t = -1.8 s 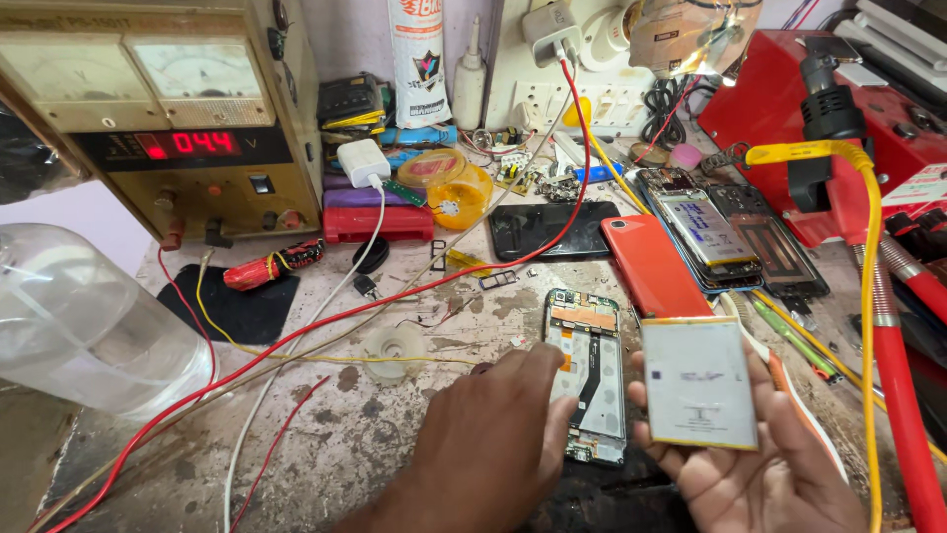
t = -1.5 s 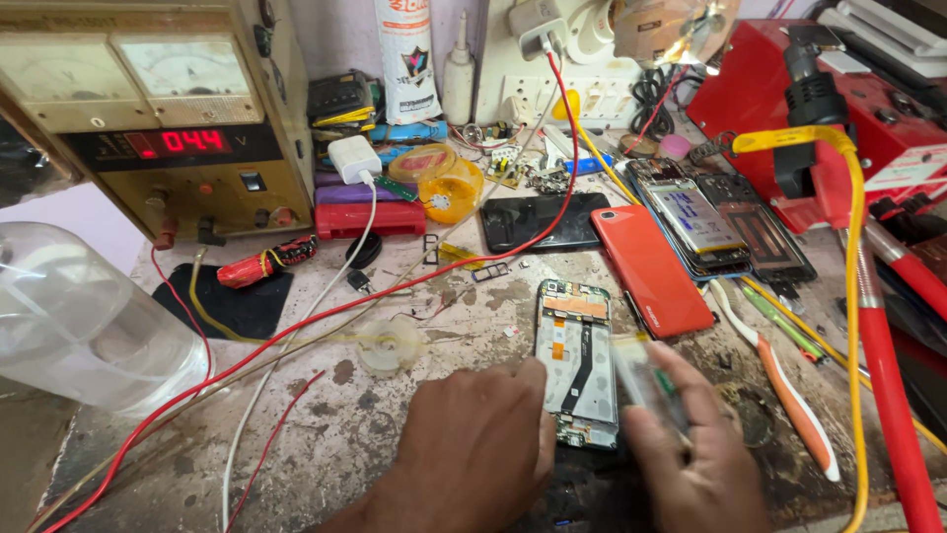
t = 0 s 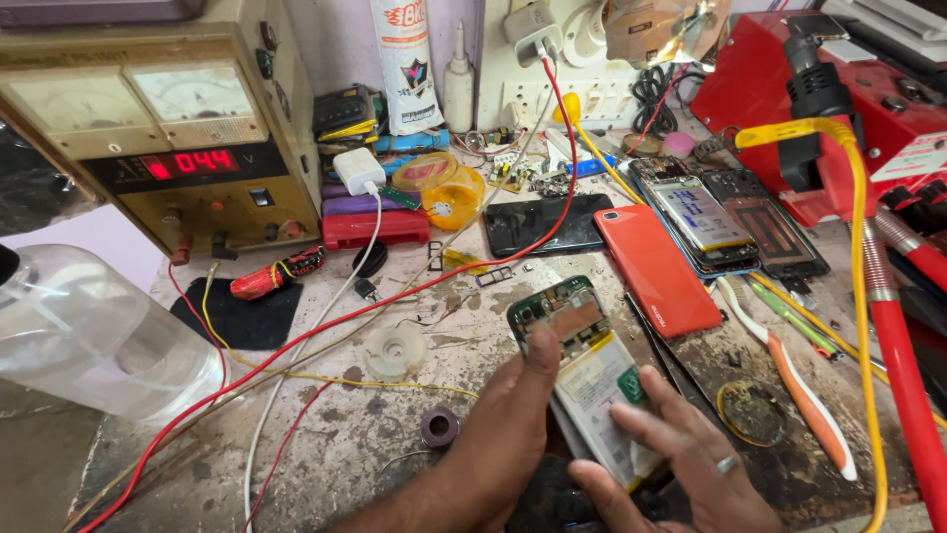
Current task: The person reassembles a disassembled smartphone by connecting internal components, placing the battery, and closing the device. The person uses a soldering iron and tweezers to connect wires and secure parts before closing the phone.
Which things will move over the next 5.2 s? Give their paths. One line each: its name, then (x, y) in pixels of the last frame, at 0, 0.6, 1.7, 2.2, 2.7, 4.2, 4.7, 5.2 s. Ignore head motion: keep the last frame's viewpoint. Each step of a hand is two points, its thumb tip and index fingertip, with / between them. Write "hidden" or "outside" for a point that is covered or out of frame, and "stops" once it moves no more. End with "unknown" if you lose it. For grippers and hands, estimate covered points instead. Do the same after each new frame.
silver phone battery with yellow edges: (610, 410) (607, 397) (606, 411) (607, 426) (604, 435) (609, 437) (578, 433) (568, 404)
dark smartphone with open back: (595, 385) (592, 375) (594, 387) (602, 398) (600, 406) (606, 412) (572, 407) (562, 386)
left hand: (541, 329)/(597, 322) (581, 369)/(590, 319) (604, 404)/(612, 309) (611, 425)/(628, 341) (602, 438)/(635, 366) (607, 458)/(625, 353) (576, 413)/(594, 359) (563, 378)/(586, 340)
right hand: (584, 463)/(630, 406) (652, 452)/(675, 379) (667, 443)/(666, 381) (647, 371)/(664, 335) (671, 366)/(665, 356) (653, 402)/(660, 375) (633, 390)/(608, 344) (615, 348)/(609, 312)

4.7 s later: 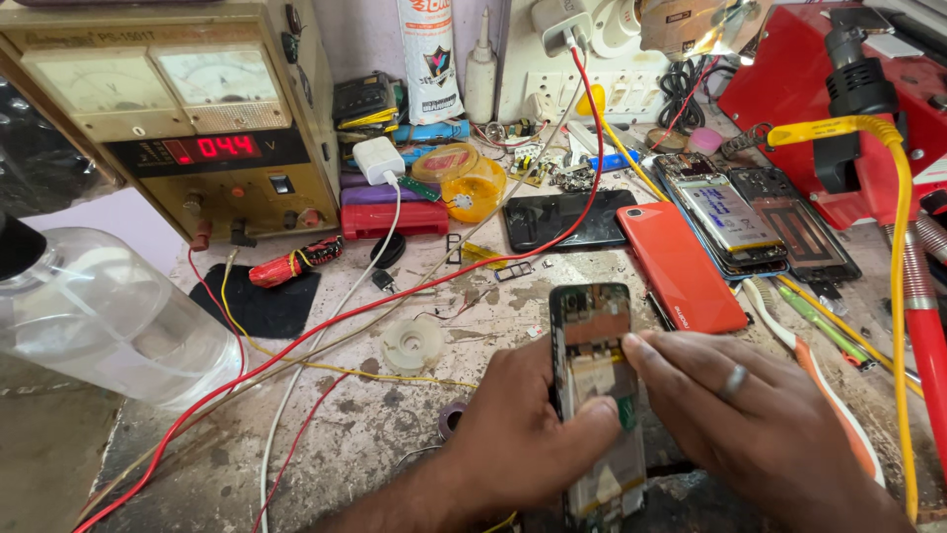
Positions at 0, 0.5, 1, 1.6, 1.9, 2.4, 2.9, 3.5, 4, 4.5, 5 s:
silver phone battery with yellow edges: (604, 429) (594, 399) (598, 409) (596, 401) (598, 406) (594, 411) (595, 423) (593, 412) (593, 413) (574, 344) hidden
dark smartphone with open back: (598, 403) (588, 380) (594, 385) (590, 380) (593, 383) (588, 387) (592, 395) (586, 389) (589, 389) (563, 324) (549, 340)
left hand: (602, 409)/(621, 354) (590, 373)/(614, 334) (597, 386)/(621, 316) (594, 375)/(615, 297) (599, 382)/(620, 314) (580, 335)/(619, 318) (581, 348)/(614, 314) (568, 334)/(614, 305) (576, 339)/(612, 323) (571, 326)/(553, 267) (549, 261)/(514, 213)
right hand: (661, 387)/(637, 339) (644, 343)/(639, 305) (637, 343)/(638, 312) (645, 341)/(637, 305) (640, 354)/(629, 315) (630, 357)/(626, 324) (641, 359)/(639, 329) (656, 356)/(648, 317) (629, 357)/(622, 313) (562, 428)/(592, 318) (594, 409)/(569, 343)

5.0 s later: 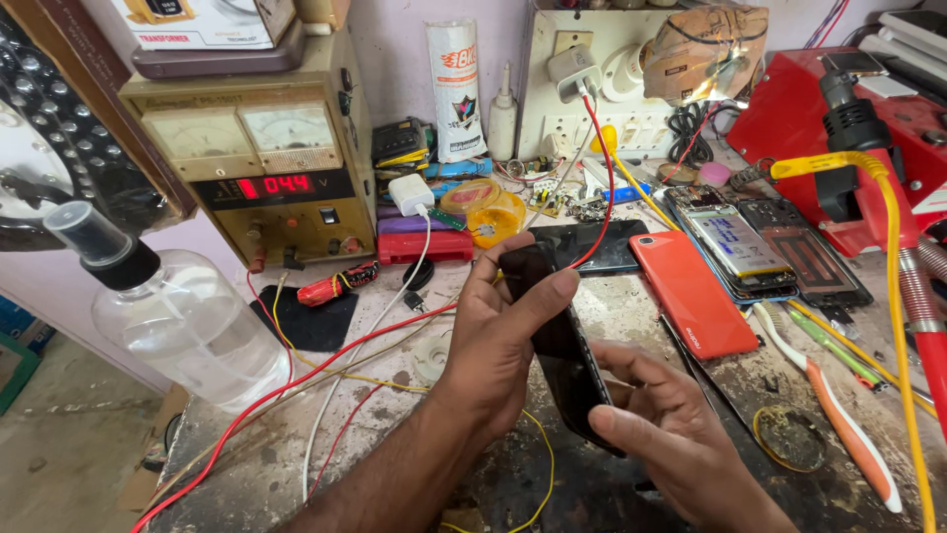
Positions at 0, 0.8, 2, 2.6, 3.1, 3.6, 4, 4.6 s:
left hand: (561, 280)/(530, 240) (590, 303)/(545, 268) (593, 308)/(548, 270) stops
right hand: (604, 411)/(581, 354) (614, 341)/(602, 332) (614, 345)/(605, 337) stops

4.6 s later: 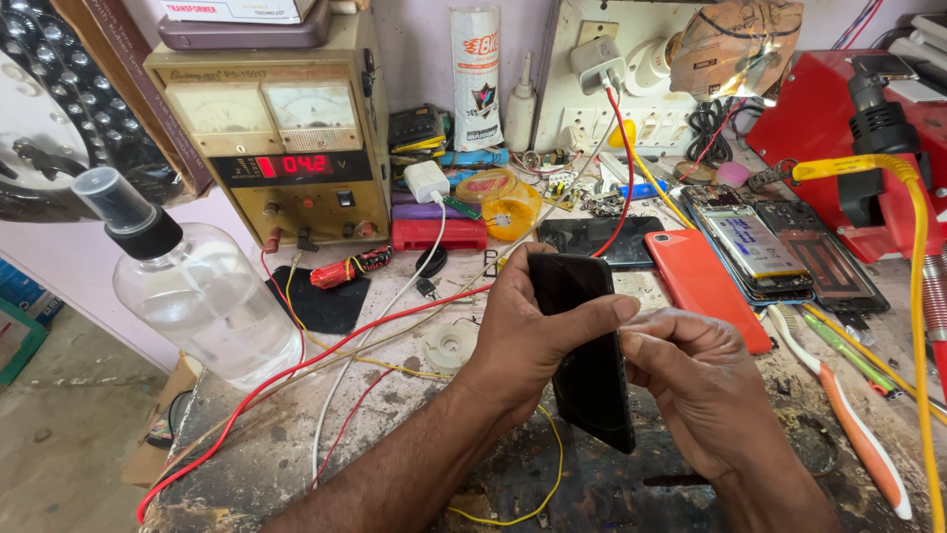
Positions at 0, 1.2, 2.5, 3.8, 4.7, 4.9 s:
dark smartphone with open back: (586, 352) (585, 354) (583, 355) (589, 358) (599, 335) (612, 289)
left hand: (624, 305)/(575, 265) (624, 306)/(576, 265) (619, 309)/(569, 266) (630, 325)/(575, 276) (643, 291)/(600, 249) (653, 242)/(620, 206)
right hand: (636, 339)/(632, 336) (636, 340)/(632, 339) (614, 400)/(617, 345) (643, 372)/(627, 352) (656, 323)/(648, 316) (659, 280)/(650, 273)

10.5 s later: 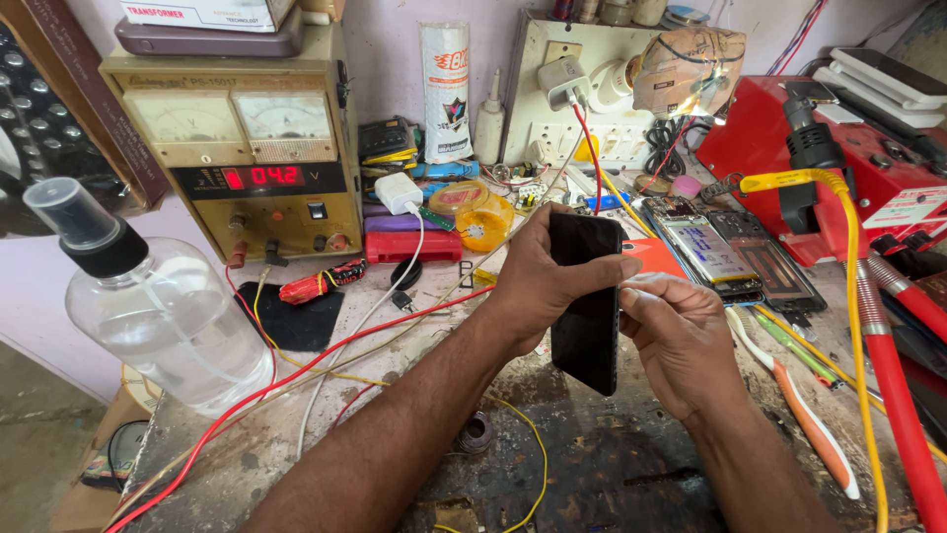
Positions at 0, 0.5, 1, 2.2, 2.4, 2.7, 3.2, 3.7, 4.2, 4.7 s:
left hand: (629, 265)/(593, 235) (629, 266)/(593, 234) (629, 265)/(592, 233) (629, 266)/(593, 233) (630, 266)/(592, 233) (630, 265)/(593, 233) (630, 265)/(592, 234) (630, 265)/(593, 232) (631, 265)/(593, 232) (596, 239)/(566, 211)
right hand: (630, 295)/(623, 291) (631, 295)/(624, 291) (631, 294)/(625, 291) (632, 293)/(625, 291) (632, 293)/(625, 290) (633, 294)/(626, 290) (633, 294)/(626, 290) (632, 293)/(626, 289) (632, 293)/(626, 290) (639, 279)/(604, 278)

